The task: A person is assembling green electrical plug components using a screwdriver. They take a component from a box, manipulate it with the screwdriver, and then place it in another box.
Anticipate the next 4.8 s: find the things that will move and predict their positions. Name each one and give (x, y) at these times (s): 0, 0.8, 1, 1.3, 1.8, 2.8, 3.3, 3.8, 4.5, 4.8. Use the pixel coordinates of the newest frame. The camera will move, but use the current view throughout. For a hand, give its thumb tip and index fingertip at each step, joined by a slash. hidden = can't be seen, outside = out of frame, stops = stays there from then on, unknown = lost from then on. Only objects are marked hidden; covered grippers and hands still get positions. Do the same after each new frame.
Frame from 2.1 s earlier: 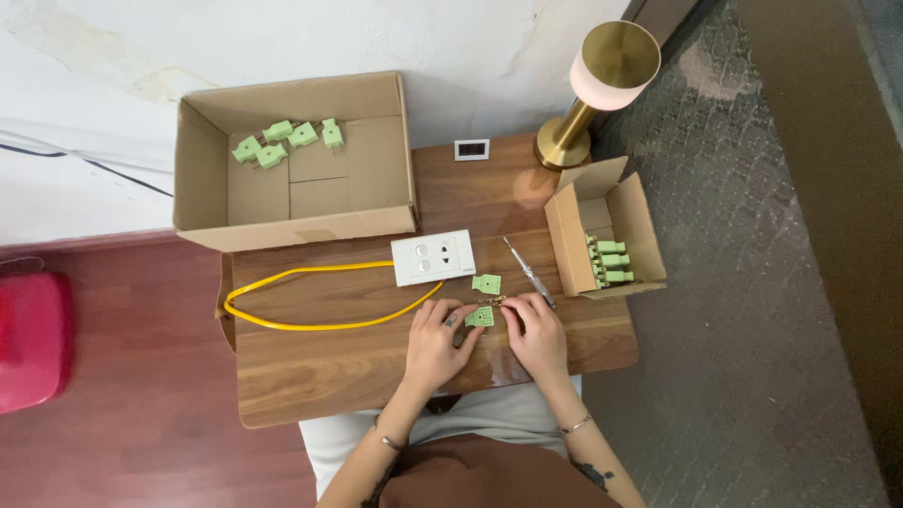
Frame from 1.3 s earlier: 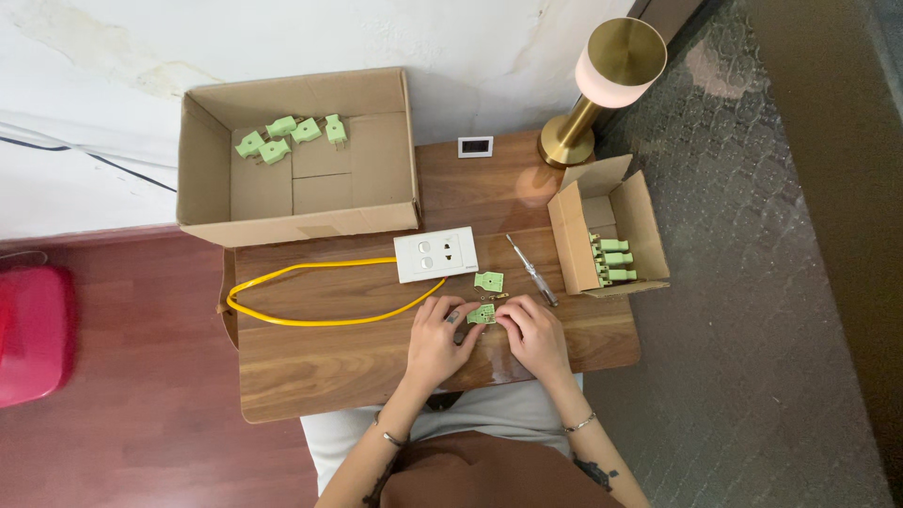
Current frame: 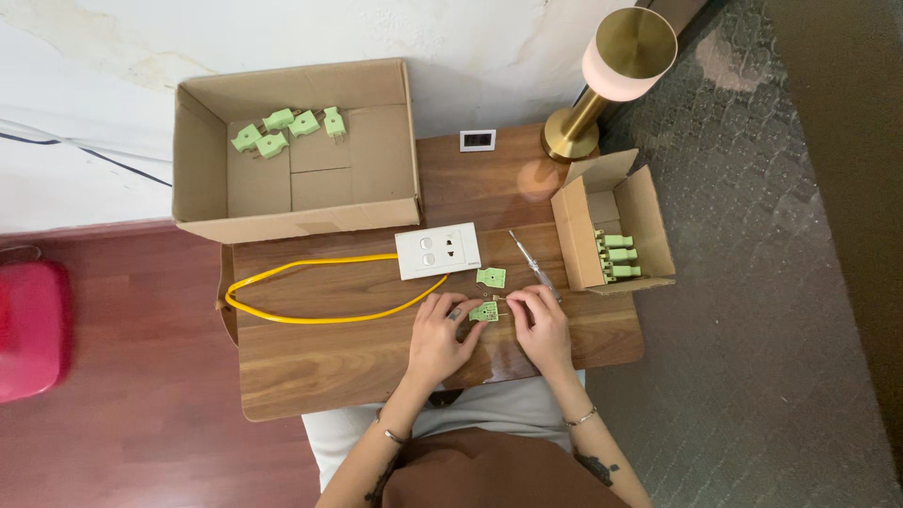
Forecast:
green plug cover half: (492, 278) (492, 278) (492, 278) (492, 278) (496, 278) (505, 281) (492, 309) (486, 313) stops
right hand: (510, 300)/(508, 299) (504, 305)/(502, 305) (505, 305)/(502, 303) (502, 296)/(500, 286) (497, 289)/(495, 278) (503, 293)/(508, 273) (492, 321)/(490, 299) (487, 324)/(484, 303) stops

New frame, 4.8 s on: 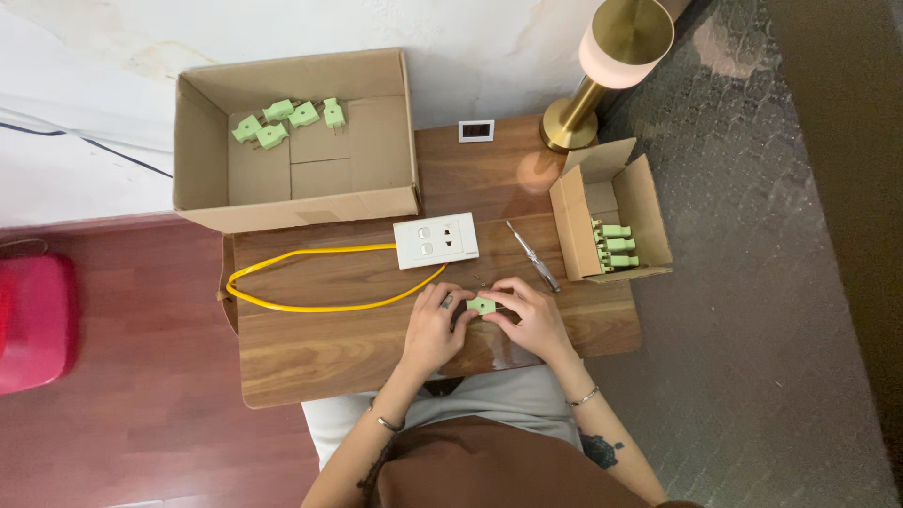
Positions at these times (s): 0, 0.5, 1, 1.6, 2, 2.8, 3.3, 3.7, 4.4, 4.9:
green plug base half: (481, 306) (484, 303) (484, 302) (481, 300) (482, 298) (490, 297) (492, 296) (490, 298) (489, 299) (468, 289)
green plug cover half: (481, 305) (484, 300) (484, 300) (481, 298) (482, 297) (490, 296) (492, 295) (490, 296) (489, 299) (468, 289)
left hand: (475, 311)/(474, 298) (473, 311)/(475, 304) (474, 312)/(485, 287) (455, 301)/(462, 287) (460, 292)/(459, 291) (479, 305)/(477, 302) (482, 304)/(479, 298) (482, 310)/(481, 302) (471, 319)/(481, 302) (466, 302)/(464, 287)
right hand: (481, 315)/(479, 295) (489, 310)/(489, 303) (488, 311)/(491, 308) (488, 310)/(492, 307) (487, 308)/(493, 306) (490, 305)/(491, 295) (491, 305)/(491, 294) (490, 306)/(491, 294) (489, 309)/(495, 290) (500, 286)/(496, 282)

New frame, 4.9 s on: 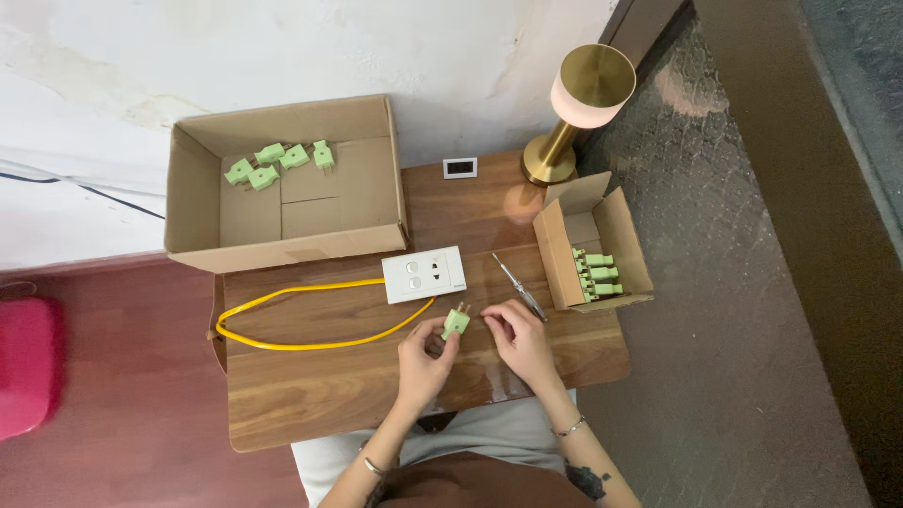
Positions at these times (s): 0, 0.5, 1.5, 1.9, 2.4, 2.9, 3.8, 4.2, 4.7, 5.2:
clear-handled screwdriver: (518, 285) (518, 285) (518, 285) (518, 285) (518, 285) (518, 285) (518, 285) (520, 287) (519, 318) (498, 342)
right hand: (486, 319)/(483, 315) (463, 310)/(463, 307) (472, 322)/(471, 324) (471, 323)/(468, 326) (472, 321)/(470, 325) (468, 322)/(466, 325) (488, 314)/(489, 305) (523, 311)/(532, 300) (534, 337)/(533, 326) (512, 357)/(507, 351)

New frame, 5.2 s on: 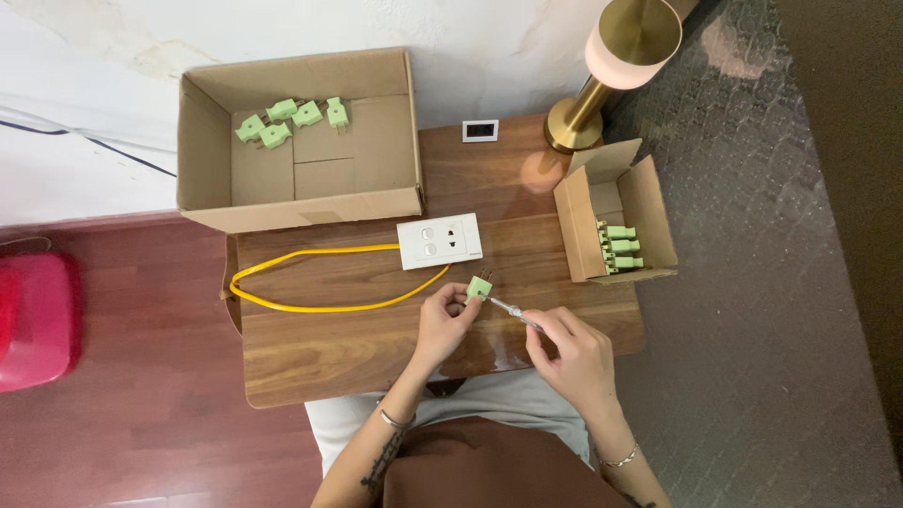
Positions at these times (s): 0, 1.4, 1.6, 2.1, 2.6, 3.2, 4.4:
right hand: (529, 327)/(524, 321) (513, 320)/(522, 295) (516, 319)/(521, 297) (509, 316)/(518, 289) (517, 313)/(520, 288) (507, 322)/(516, 299) (514, 315)/(517, 309)

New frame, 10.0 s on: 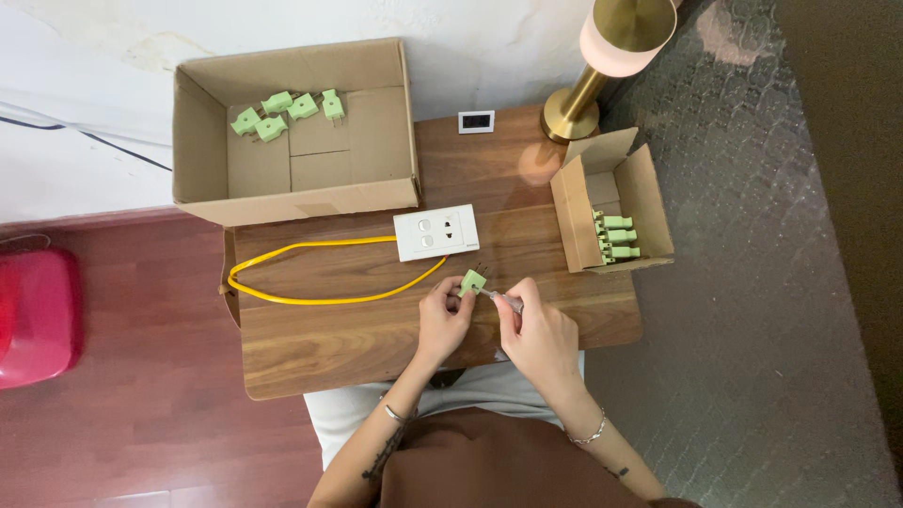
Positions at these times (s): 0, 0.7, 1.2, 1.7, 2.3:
clear-handled screwdriver: (499, 298) (500, 296) (503, 299) (499, 298) (521, 296)
right hand: (498, 303)/(511, 302) (497, 297)/(512, 298) (504, 310)/(508, 303) (498, 304)/(506, 301) (521, 306)/(530, 299)

